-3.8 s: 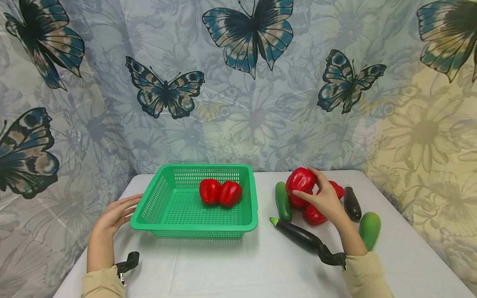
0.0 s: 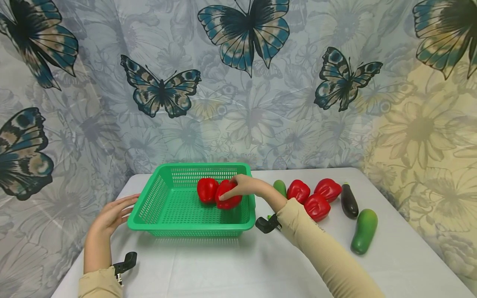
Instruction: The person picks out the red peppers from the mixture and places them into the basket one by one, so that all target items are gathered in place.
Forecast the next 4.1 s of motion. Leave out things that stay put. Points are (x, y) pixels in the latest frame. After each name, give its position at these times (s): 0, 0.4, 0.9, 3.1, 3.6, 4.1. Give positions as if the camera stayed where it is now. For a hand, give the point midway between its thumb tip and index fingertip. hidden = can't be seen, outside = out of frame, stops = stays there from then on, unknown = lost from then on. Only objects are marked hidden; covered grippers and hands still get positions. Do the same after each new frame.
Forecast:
red bell pepper: (229, 195) (228, 197) (227, 203) (230, 213) stops
right hand: (234, 193) (233, 197) (231, 203) (233, 212) (234, 202) (239, 191)

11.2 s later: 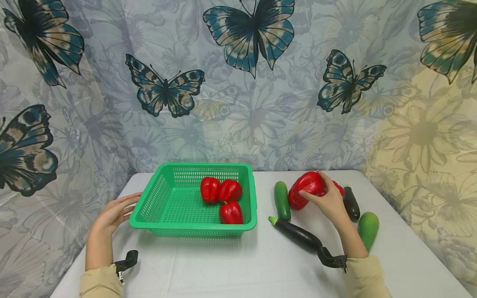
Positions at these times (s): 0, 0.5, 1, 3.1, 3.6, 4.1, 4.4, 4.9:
red bell pepper: (310, 185) (294, 177) (279, 169) (226, 176) (220, 181) (214, 192) (211, 198) (209, 200)
right hand: (322, 181) (308, 172) (291, 164) (231, 172) (224, 177) (218, 187) (216, 193) (213, 196)

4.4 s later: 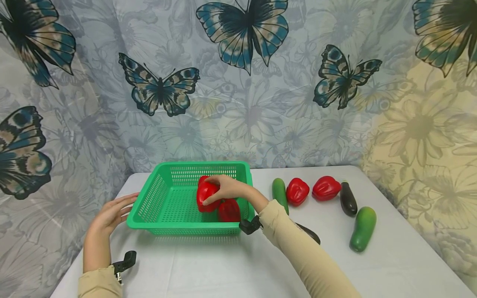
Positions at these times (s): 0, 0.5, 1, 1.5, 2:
red bell pepper: (209, 197) (207, 199) (205, 201) (205, 203) (206, 207)
right hand: (213, 192) (211, 195) (209, 197) (209, 201) (210, 206)

